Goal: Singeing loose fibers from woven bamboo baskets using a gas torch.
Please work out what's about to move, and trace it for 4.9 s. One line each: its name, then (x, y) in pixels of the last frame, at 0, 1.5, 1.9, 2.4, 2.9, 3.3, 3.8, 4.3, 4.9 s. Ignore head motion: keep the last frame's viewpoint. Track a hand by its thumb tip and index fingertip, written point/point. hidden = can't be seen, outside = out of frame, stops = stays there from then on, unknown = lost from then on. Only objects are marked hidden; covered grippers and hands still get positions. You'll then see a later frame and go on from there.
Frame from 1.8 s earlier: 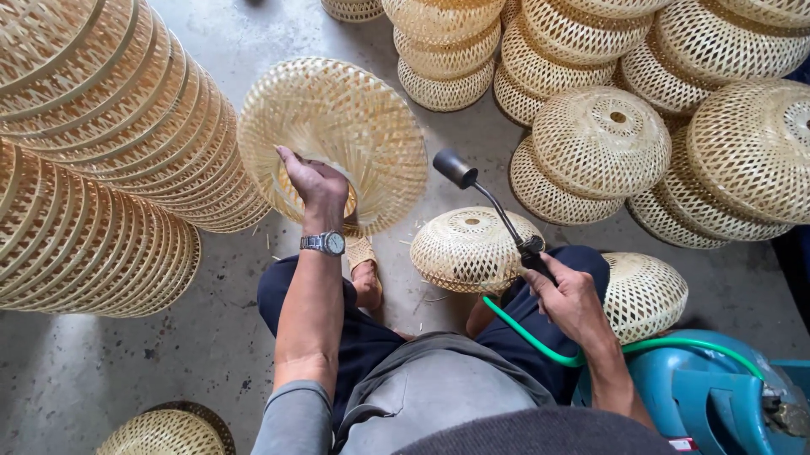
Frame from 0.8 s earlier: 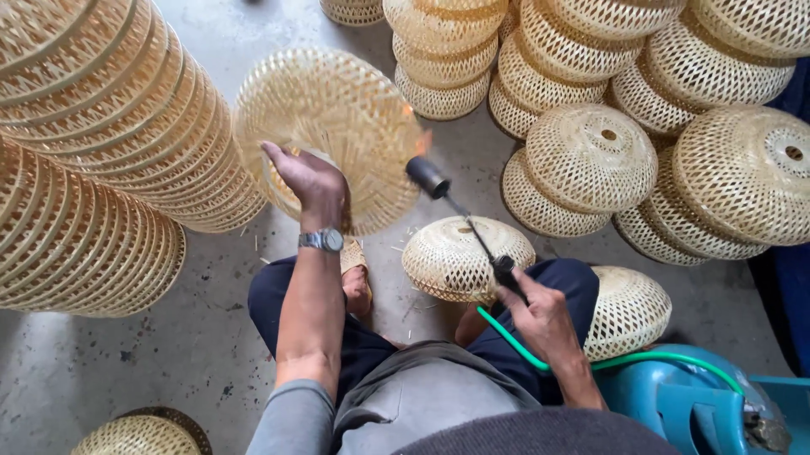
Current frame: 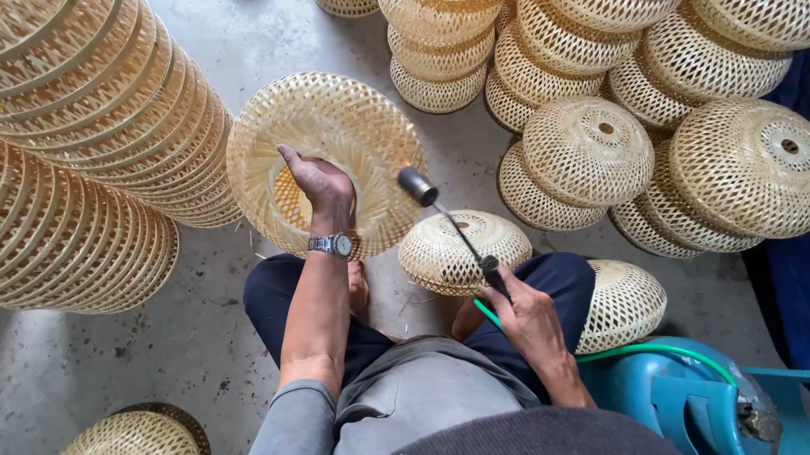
round woven bamboo basket: (325, 164) (327, 132) (332, 148) (331, 138) (327, 143) (320, 145) (297, 133) (300, 127) (308, 151)
gas torch with green hose: (463, 238) (475, 232) (476, 231) (476, 228) (471, 237) (469, 236) (459, 250) (452, 248) (477, 225)
left hand: (279, 149)/(294, 124) (267, 139)/(289, 115) (272, 153)/(290, 132) (284, 166)/(299, 147) (271, 158)/(295, 159) (270, 170)/(284, 155) (256, 185)/(277, 177) (249, 166)/(269, 145) (249, 161)/(293, 139)
right hand: (485, 292)/(497, 266) (500, 298)/(499, 274) (505, 298)/(512, 271) (504, 297)/(508, 271) (504, 303)/(508, 276) (501, 305)/(500, 277) (503, 312)/(499, 281) (501, 305)/(496, 280) (507, 289)/(508, 266)

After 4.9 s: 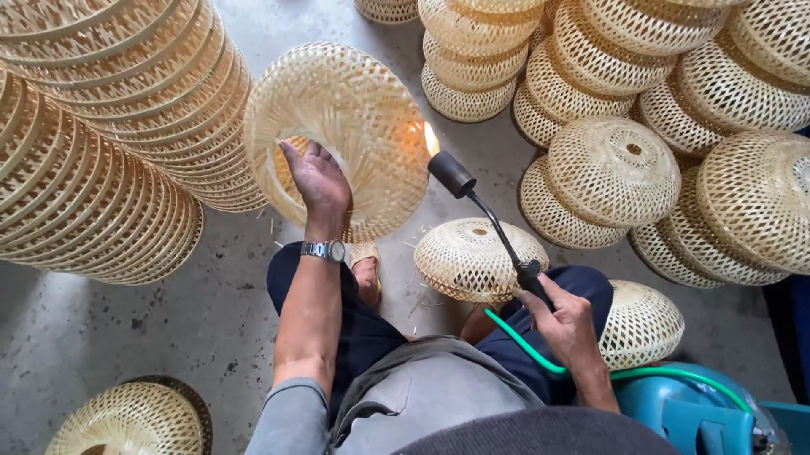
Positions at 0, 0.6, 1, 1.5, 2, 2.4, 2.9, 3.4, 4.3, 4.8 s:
round woven bamboo basket: (337, 142) (361, 154) (344, 134) (340, 145) (349, 146) (370, 166) (343, 160) (373, 173) (374, 190) (362, 185)
gas torch with green hose: (497, 227) (494, 231) (508, 223) (518, 214) (538, 195) (545, 204) (513, 197) (565, 172) (503, 146) (556, 156)
left hand: (280, 146)/(324, 129) (306, 123)/(327, 126) (307, 133)/(317, 156) (305, 152)/(311, 166) (325, 162)/(324, 160) (325, 160)/(332, 178) (343, 165)/(341, 173) (344, 172)/(340, 187) (410, 217)/(382, 212) (393, 208)/(366, 208)
right hand: (522, 294)/(525, 271) (528, 296)/(527, 270) (545, 294)/(541, 269) (564, 277)/(559, 252) (596, 255)/(590, 232) (613, 259)/(612, 236) (573, 250)/(571, 211) (620, 233)/(619, 210) (557, 192)/(555, 165) (603, 202)/(602, 184)

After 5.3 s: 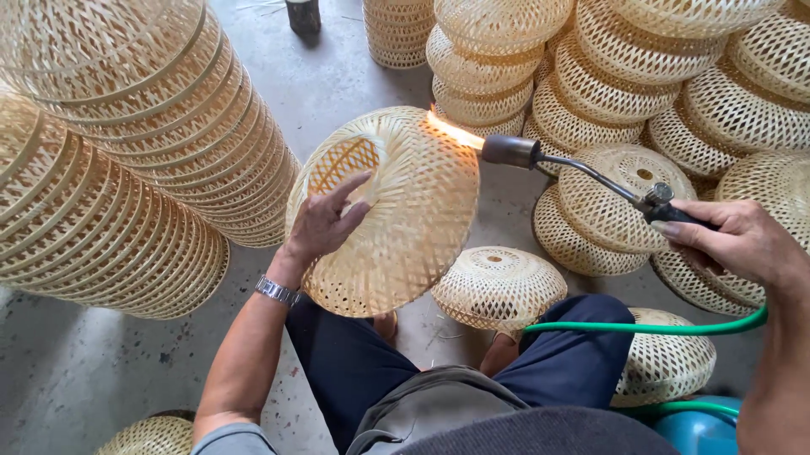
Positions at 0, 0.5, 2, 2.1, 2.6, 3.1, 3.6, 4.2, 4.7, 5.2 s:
round woven bamboo basket: (382, 211) (377, 231) (354, 205) (348, 203) (337, 179) (348, 177) (336, 169) (330, 167) stops
gas torch with green hose: (601, 178) (608, 165) (600, 165) (593, 172) (586, 193) (584, 174) (558, 210) (529, 214) (518, 221) (516, 218)
left hand: (366, 206)/(364, 178) (309, 203)/(330, 205) (271, 236)/(296, 220) (269, 238)/(293, 221) (263, 242)/(287, 219) (261, 237)/(283, 210) (287, 202)/(303, 171) (283, 210)/(294, 177) (273, 210)/(282, 180) (274, 202)/(279, 177)
right hand: (662, 228)/(656, 224) (673, 213)/(663, 209) (660, 215)/(651, 200) (662, 222)/(651, 203) (649, 232)/(645, 219) (638, 223)/(630, 199) (616, 250)/(609, 225) (590, 267)/(586, 237) (586, 276)/(583, 239) (584, 272)/(577, 237)

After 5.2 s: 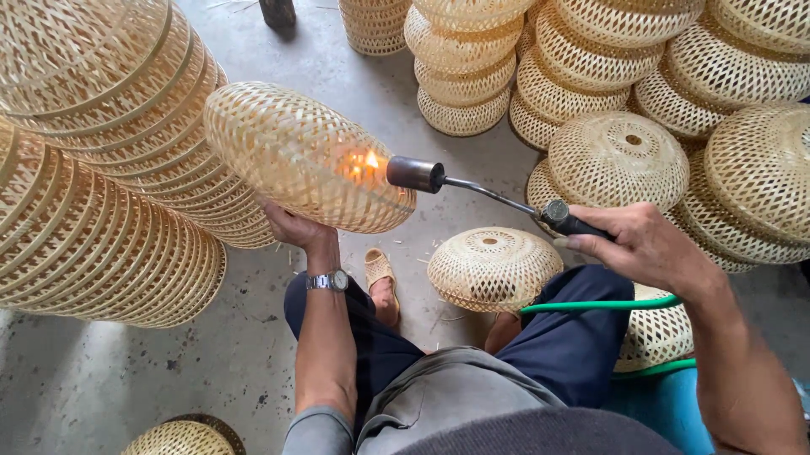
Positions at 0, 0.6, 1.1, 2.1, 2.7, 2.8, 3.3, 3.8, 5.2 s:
round woven bamboo basket: (310, 157) (321, 147) (338, 165) (351, 226) (346, 224) (342, 218) hidden hidden hidden
gas torch with green hose: (504, 200) (506, 195) (525, 173) (559, 154) (544, 154) (543, 157) (534, 176) (530, 185) (498, 222)
left hand: (259, 200)/(263, 175) (282, 183)/(263, 160) (293, 189)/(280, 162) (282, 209)/(311, 195) (286, 211)/(313, 198) (286, 227)/(311, 213) unknown
right hand: (574, 248)/(565, 214) (581, 238)/(575, 201) (599, 216)/(589, 189) (619, 196)/(613, 188) (594, 189)/(593, 177) (600, 193)/(596, 184) (588, 205)/(587, 191) (581, 213)/(577, 194) (565, 255)/(555, 229)

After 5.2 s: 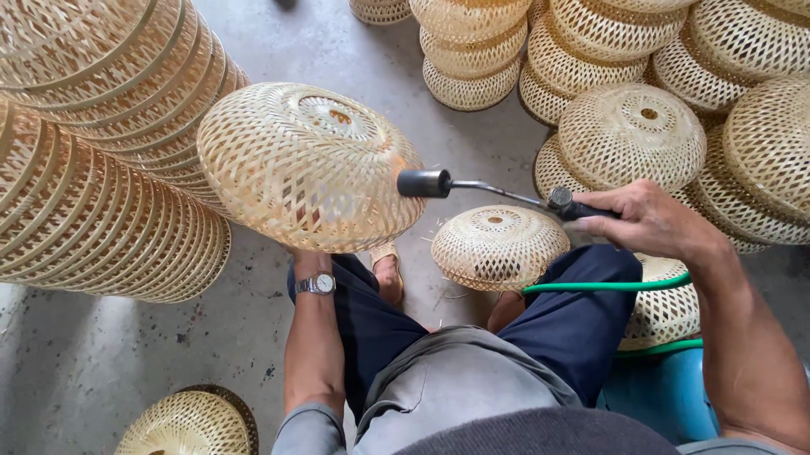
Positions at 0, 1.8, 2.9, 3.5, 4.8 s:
round woven bamboo basket: hidden (343, 189) (321, 187) (305, 174) (350, 189)
gas torch with green hose: (510, 195) (483, 158) (475, 221) (510, 217) (549, 125)
right hand: (578, 228)/(569, 202) (548, 192)/(537, 172) (549, 251)/(534, 223) (568, 253)/(557, 230) (612, 159)/(600, 170)

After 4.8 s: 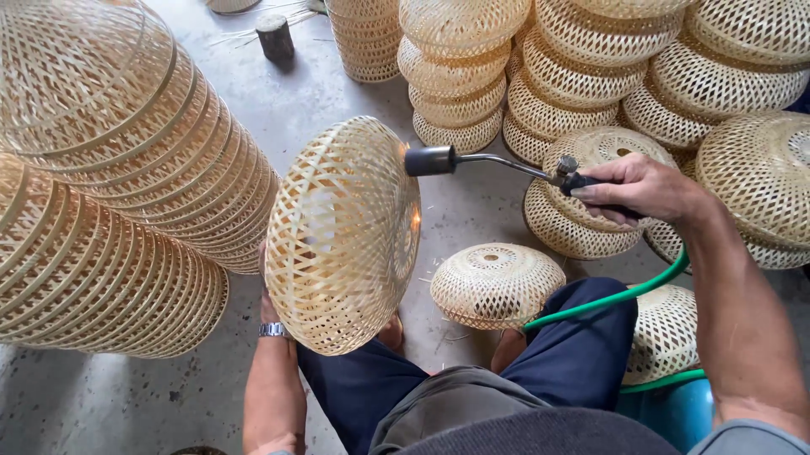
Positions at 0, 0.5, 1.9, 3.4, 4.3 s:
round woven bamboo basket: (343, 235) (321, 236) (344, 219) (318, 223) outside
gas torch with green hose: (521, 167) (546, 186) (473, 234) (475, 206) hidden
left hand: (255, 256)/(282, 233) (278, 236)/(307, 216) (281, 245)/(300, 223) (239, 201)/(267, 178) (233, 421)/(157, 423)
right hand: (582, 194)/(573, 204) (594, 208)/(591, 222) (546, 252)/(536, 247) (547, 234)/(534, 220) unknown

